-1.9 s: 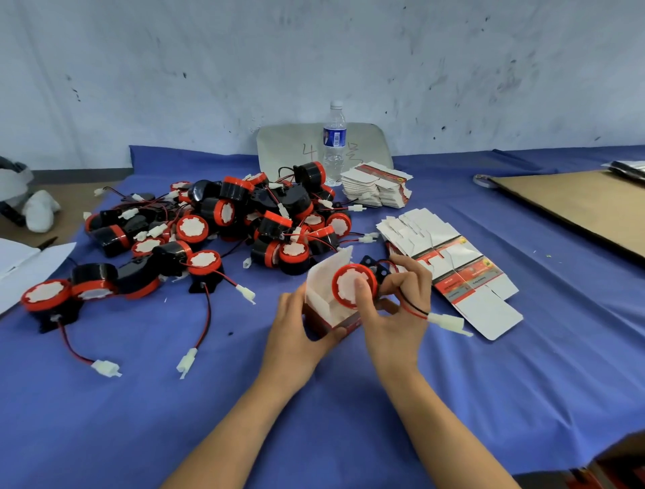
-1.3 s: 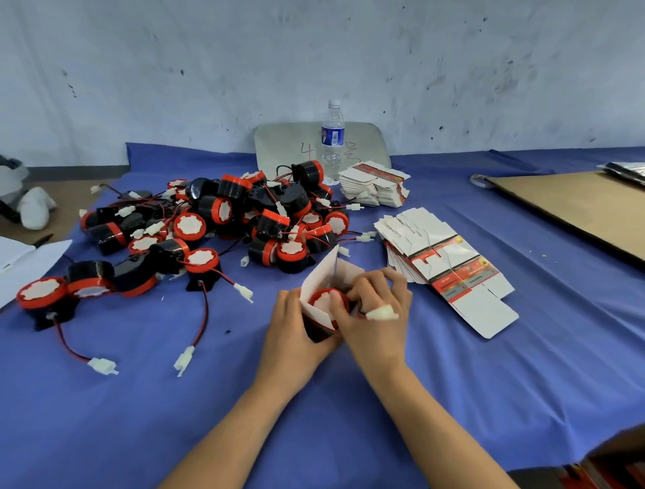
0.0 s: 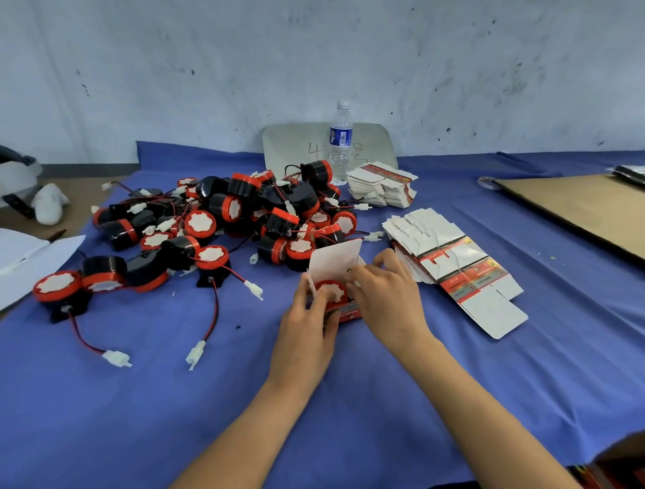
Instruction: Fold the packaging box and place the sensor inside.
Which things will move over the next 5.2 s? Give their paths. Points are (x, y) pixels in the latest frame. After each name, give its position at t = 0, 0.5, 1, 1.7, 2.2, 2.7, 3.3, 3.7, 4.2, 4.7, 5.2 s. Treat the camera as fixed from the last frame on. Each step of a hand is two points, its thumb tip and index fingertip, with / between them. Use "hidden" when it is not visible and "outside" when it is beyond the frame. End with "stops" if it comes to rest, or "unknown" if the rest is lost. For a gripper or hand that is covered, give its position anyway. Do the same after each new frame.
red and white packaging box: (337, 284) (335, 284) (340, 286) (340, 285) (342, 287) (344, 295) (352, 306) (349, 310) (345, 314) stops
left hand: (337, 307)/(336, 288) (334, 305)/(331, 286) (332, 307)/(329, 288) (319, 315)/(332, 271) (331, 313)/(335, 287) (338, 311)/(335, 302) (342, 321)/(349, 310) (350, 319)/(353, 313) (325, 307)/(333, 298) (330, 313)/(335, 305) (337, 316)/(339, 307)
right hand: (359, 293)/(359, 288) (345, 286)/(357, 309) (366, 308)/(355, 298) (360, 309)/(354, 304) (360, 314)/(352, 314) (359, 298)/(353, 300) (361, 269)/(360, 290) (355, 295)/(343, 279) (353, 316)/(343, 297) (369, 327)/(340, 299) (373, 332)/(343, 307)

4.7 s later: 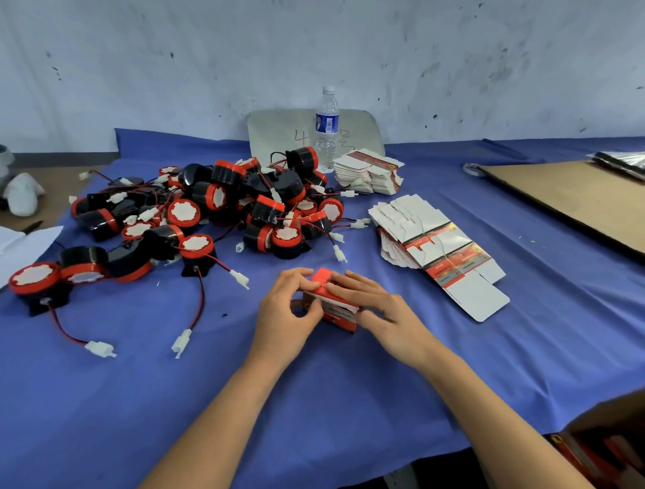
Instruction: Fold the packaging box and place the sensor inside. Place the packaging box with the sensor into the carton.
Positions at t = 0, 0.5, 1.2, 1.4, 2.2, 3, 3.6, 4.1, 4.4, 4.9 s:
red and white packaging box: (333, 301) (334, 303) (332, 306) (335, 303) (612, 325) hidden hidden hidden hidden hidden
red and white packaging box: (458, 266) (458, 266) (458, 266) (458, 266) (458, 266) (452, 261) (317, 272) (314, 268) (316, 270) (303, 279)
left hand: (316, 299)/(320, 290) (323, 301)/(325, 292) (324, 306)/(330, 297) (324, 307)/(328, 297) (289, 301)/(308, 301) (292, 301)/(311, 304) (299, 278)/(281, 238) (317, 283)/(246, 232) (307, 276)/(291, 247) (310, 282)/(302, 257)
right hand: (355, 311)/(326, 285) (359, 316)/(329, 292) (349, 315)/(328, 293) (349, 331)/(332, 293) (588, 322)/(627, 353) (473, 265)/(471, 255) (355, 266)/(353, 238) (345, 274)/(360, 234) (334, 283)/(352, 239) (305, 308)/(314, 250)

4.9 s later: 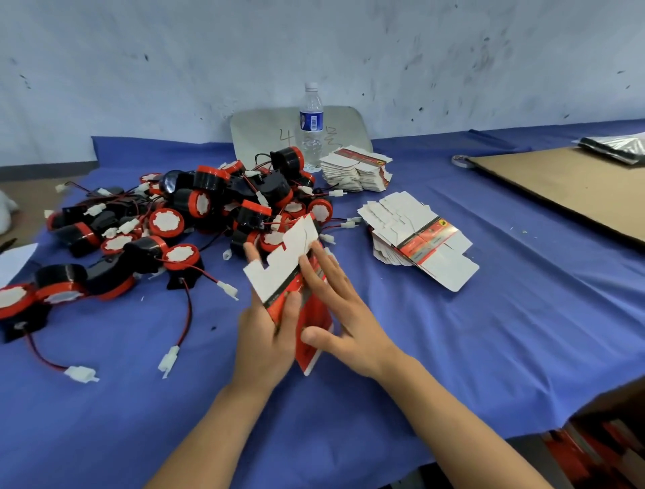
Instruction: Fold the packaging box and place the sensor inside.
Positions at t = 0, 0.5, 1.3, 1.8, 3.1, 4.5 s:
red and white packaging box: (292, 287) (318, 275) (324, 286) (310, 306) (318, 302) (330, 291)
left hand: (301, 291)/(291, 263) (317, 295)/(303, 263) (304, 296)/(300, 268) (286, 292)/(288, 255) (314, 309)/(306, 269) (338, 322)/(299, 257)
right hand: (295, 319)/(303, 256) (318, 290)/(355, 231) (345, 273)/(340, 243) (326, 285)/(329, 239) (299, 322)/(308, 265) (329, 284)/(332, 252)

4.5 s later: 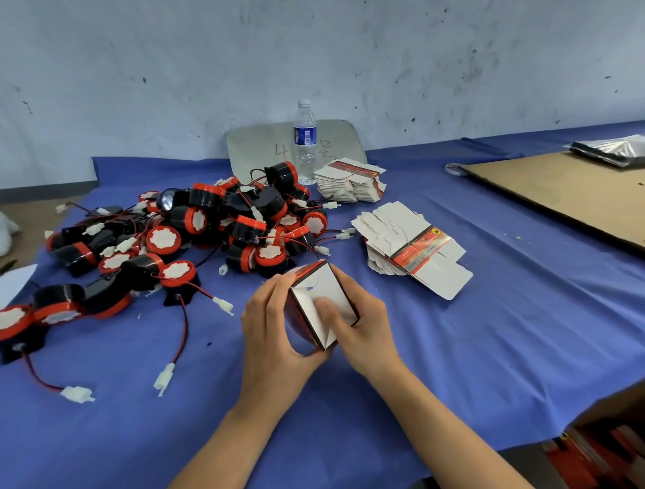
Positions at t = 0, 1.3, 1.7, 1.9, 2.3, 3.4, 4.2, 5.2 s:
red and white packaging box: (321, 305) (299, 284) (299, 284) (299, 284) (299, 284) (299, 284) (313, 296) (319, 295)
red and black wired sensor: (142, 272) (307, 327) (315, 317) (319, 313) (326, 304) (281, 326) (313, 304) (309, 301)
left hand: (331, 334)/(290, 270) (338, 350)/(349, 312) (369, 384)/(391, 336) (355, 361)/(358, 305) (347, 333)/(313, 271) (256, 307)/(278, 310) (322, 331)/(303, 298) (321, 332)/(315, 304)
right hand: (321, 297)/(324, 265) (313, 312)/(311, 267) unknown

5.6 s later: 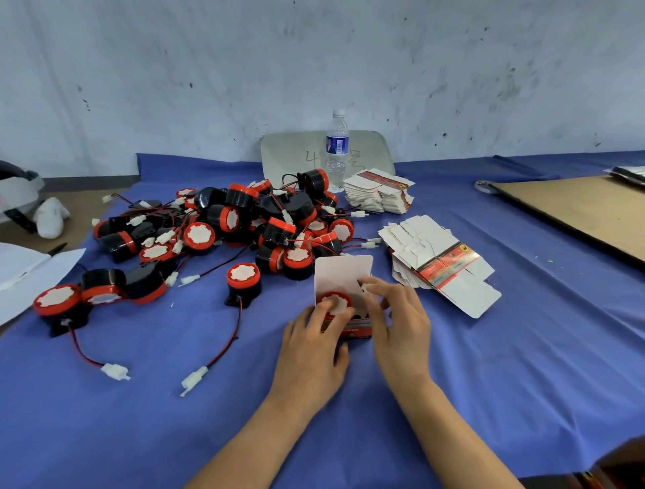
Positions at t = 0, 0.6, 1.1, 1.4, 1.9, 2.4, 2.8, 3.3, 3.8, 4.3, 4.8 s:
red and white packaging box: (345, 298) (342, 295) (341, 296) (339, 295) (337, 293) (342, 293) (342, 291) (334, 292) (331, 295) (326, 298) (330, 305)
left hand: (344, 340)/(351, 301) (341, 342)/(347, 297) (342, 338)/(348, 296) (341, 338)/(346, 298) (343, 338)/(343, 296) (342, 336)/(344, 294) (348, 342)/(352, 292) (335, 338)/(341, 292) (339, 342)/(352, 304) (330, 349)/(338, 306) (328, 320)/(326, 297)
right hand: (368, 293)/(364, 288) (373, 323)/(366, 313) (366, 290)/(361, 292) (373, 291)/(367, 291) (362, 299)/(351, 293) (351, 288)/(377, 230) (355, 287)/(354, 264) (350, 298)/(340, 264) (358, 265)/(332, 276) (344, 282)/(330, 273) (335, 301)/(329, 284)

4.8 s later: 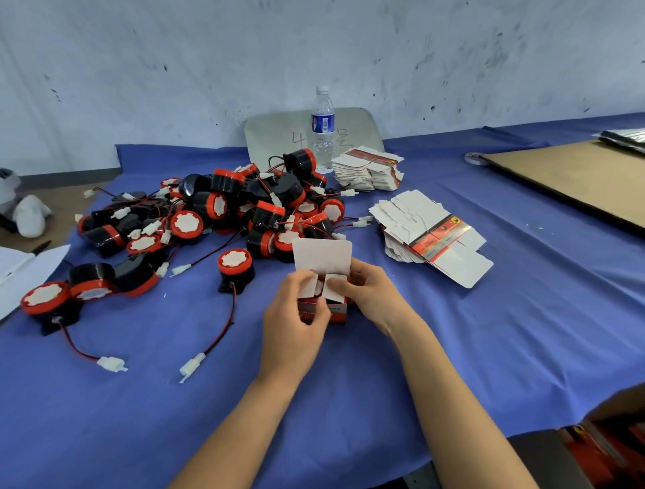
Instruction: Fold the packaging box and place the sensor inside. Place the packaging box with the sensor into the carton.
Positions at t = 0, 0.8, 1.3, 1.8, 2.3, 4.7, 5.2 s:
red and white packaging box: (322, 283) (337, 292) (331, 299) (328, 302) (324, 299) hidden hidden
left hand: (322, 299)/(319, 276) (357, 318)/(347, 304) (342, 310)/(321, 294) (310, 293)/(315, 274) (289, 299)/(310, 285) (279, 309)/(282, 294) (287, 310)/(293, 294)
right hand: (329, 281)/(321, 264) (341, 254)/(331, 261) (328, 291)/(319, 274) (327, 293)/(319, 277) (329, 308)/(313, 279) (503, 267)/(584, 249) (420, 254)/(464, 236)

